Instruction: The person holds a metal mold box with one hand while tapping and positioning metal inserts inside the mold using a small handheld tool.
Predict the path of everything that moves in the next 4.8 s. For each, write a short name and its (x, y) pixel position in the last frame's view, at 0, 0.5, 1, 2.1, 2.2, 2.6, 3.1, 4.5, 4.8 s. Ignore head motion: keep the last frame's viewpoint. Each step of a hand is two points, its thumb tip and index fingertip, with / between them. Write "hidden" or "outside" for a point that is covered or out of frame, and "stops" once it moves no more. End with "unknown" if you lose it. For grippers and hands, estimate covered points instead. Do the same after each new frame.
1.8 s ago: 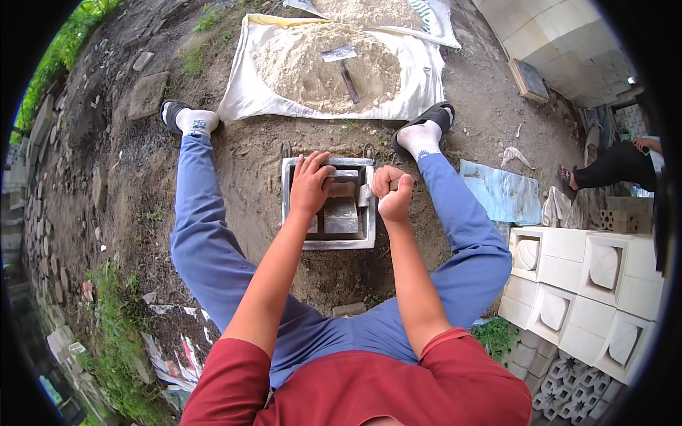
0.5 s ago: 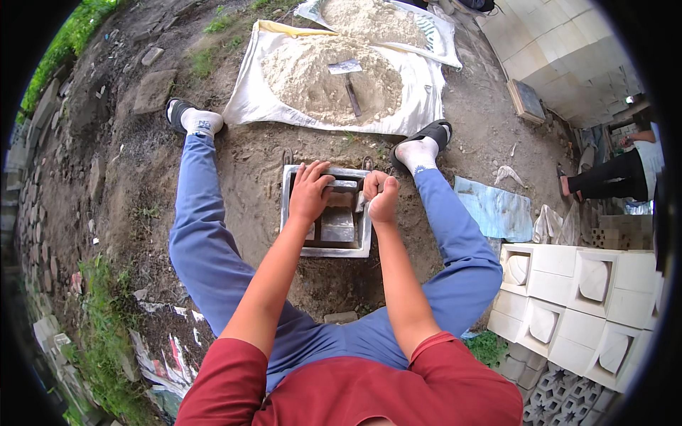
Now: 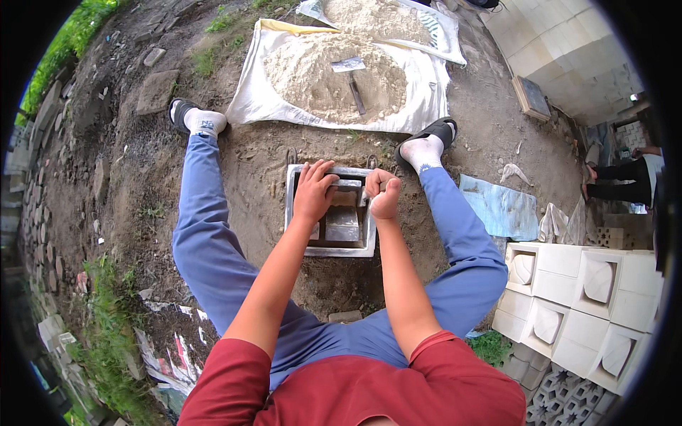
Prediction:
small metal scraper with wooden handle: (374, 193) (382, 190) (390, 185) (386, 187) (392, 185) (373, 192) (376, 196) (396, 212) (376, 210)
right hand: (397, 177)/(376, 191) (400, 176)/(381, 193) (426, 171)/(395, 188) (423, 177)/(392, 190) (433, 174)/(399, 188) (390, 182)/(372, 193) (399, 179)/(378, 193) (386, 185)/(383, 213) (368, 193)/(369, 212)

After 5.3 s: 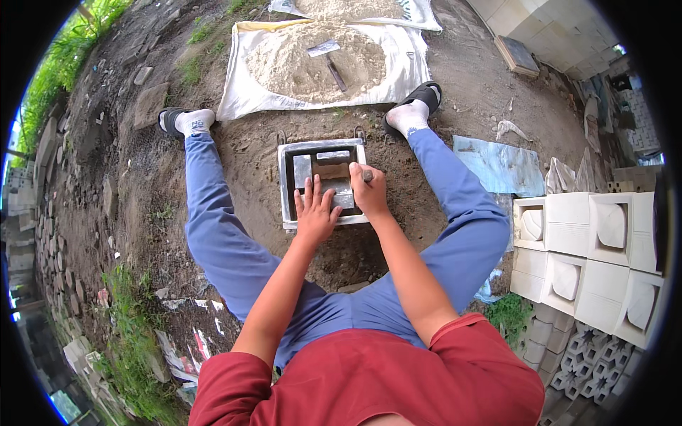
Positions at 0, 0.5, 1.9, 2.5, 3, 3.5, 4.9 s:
small metal scraper with wooden handle: (364, 179) (375, 171) (364, 169) (368, 160) (368, 169) (348, 170) (358, 161)
right hand: (354, 162)/(358, 181) (364, 149)/(365, 176) (353, 150)/(353, 168) (358, 137)/(358, 163) (364, 145)/(364, 170) (336, 160)/(341, 175) (347, 143)/(350, 163)

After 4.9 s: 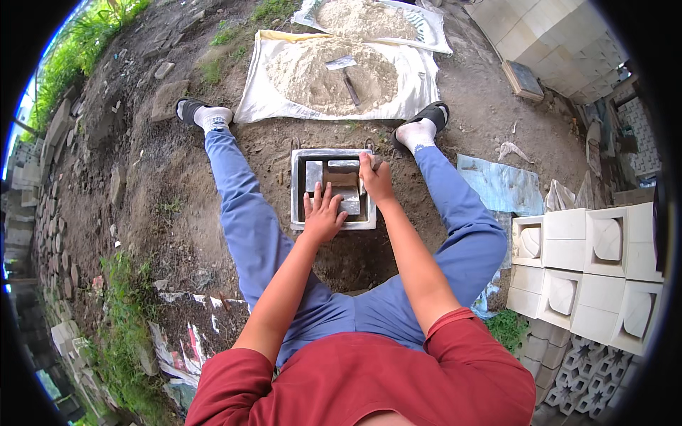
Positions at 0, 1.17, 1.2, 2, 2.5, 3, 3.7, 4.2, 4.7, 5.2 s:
small metal scraper with wooden handle: (371, 170) (378, 165) (377, 166) (372, 165) (372, 163) (379, 158) (381, 170) (380, 194) (368, 202) (387, 181)
right hand: (362, 153)/(363, 172) (367, 145)/(367, 163) (368, 148)/(367, 165) (364, 150)/(363, 168) (365, 143)/(364, 161) (371, 135)/(368, 158) (372, 152)/(371, 177) (369, 179)/(368, 197) (357, 186)/(360, 198) (376, 162)/(370, 182)

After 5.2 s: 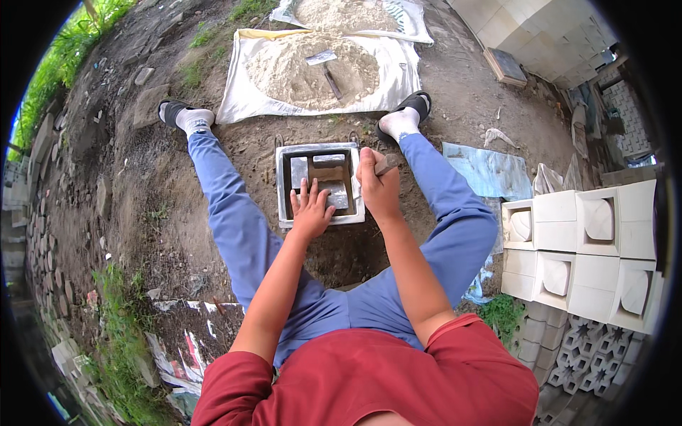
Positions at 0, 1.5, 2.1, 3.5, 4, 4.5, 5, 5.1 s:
small metal scraper with wooden handle: (376, 170) (368, 166) (358, 170) (373, 161) (372, 166) (355, 154) (366, 158) (362, 160)
right hand: (364, 151)/(359, 172) (357, 151)/(355, 173) (351, 157)/(347, 179) (366, 140)/(360, 168) (368, 146)/(364, 171) (345, 144)/(344, 160) (358, 139)/(354, 155) (356, 144)/(351, 161)

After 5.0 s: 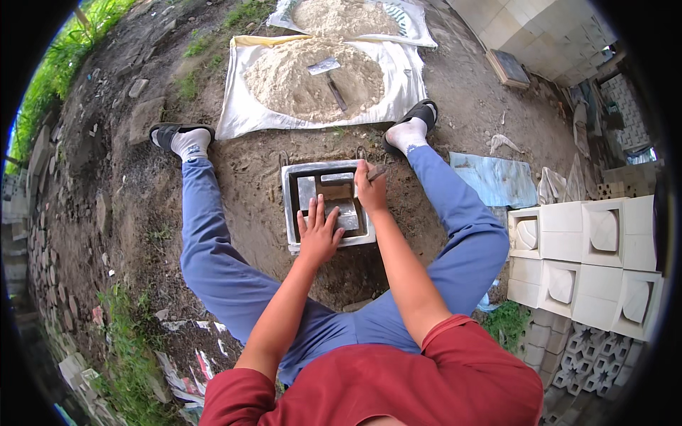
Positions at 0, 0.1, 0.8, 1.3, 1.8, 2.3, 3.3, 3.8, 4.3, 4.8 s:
small metal scraper with wooden handle: (370, 179) (365, 180) (369, 172) (369, 162) (373, 171) (372, 180) (372, 162) (368, 166) (359, 174) (388, 157)
right hand: (360, 160)/(357, 176) (358, 165)/(354, 181) (363, 155)/(359, 173) (360, 143)/(359, 167) (365, 153)/(362, 178) (365, 162)/(362, 183) (364, 143)/(361, 168) (358, 151)/(355, 172) (347, 162)/(347, 176) (376, 129)/(380, 162)

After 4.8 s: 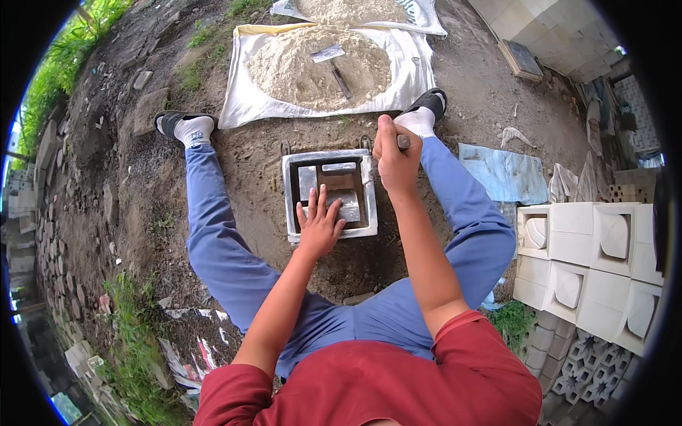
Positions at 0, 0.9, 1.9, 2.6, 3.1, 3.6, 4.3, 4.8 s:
small metal scraper with wooden handle: (395, 147) (381, 181) (382, 180) (390, 187) (380, 195) (389, 199) (379, 200) (390, 182)
right hand: (383, 117)/(386, 151) (370, 160)/(370, 181) (374, 160)/(371, 179) (384, 164)/(377, 188) (372, 178)/(369, 198) (380, 175)/(375, 198) (370, 175)/(369, 196) (385, 159)/(380, 186)

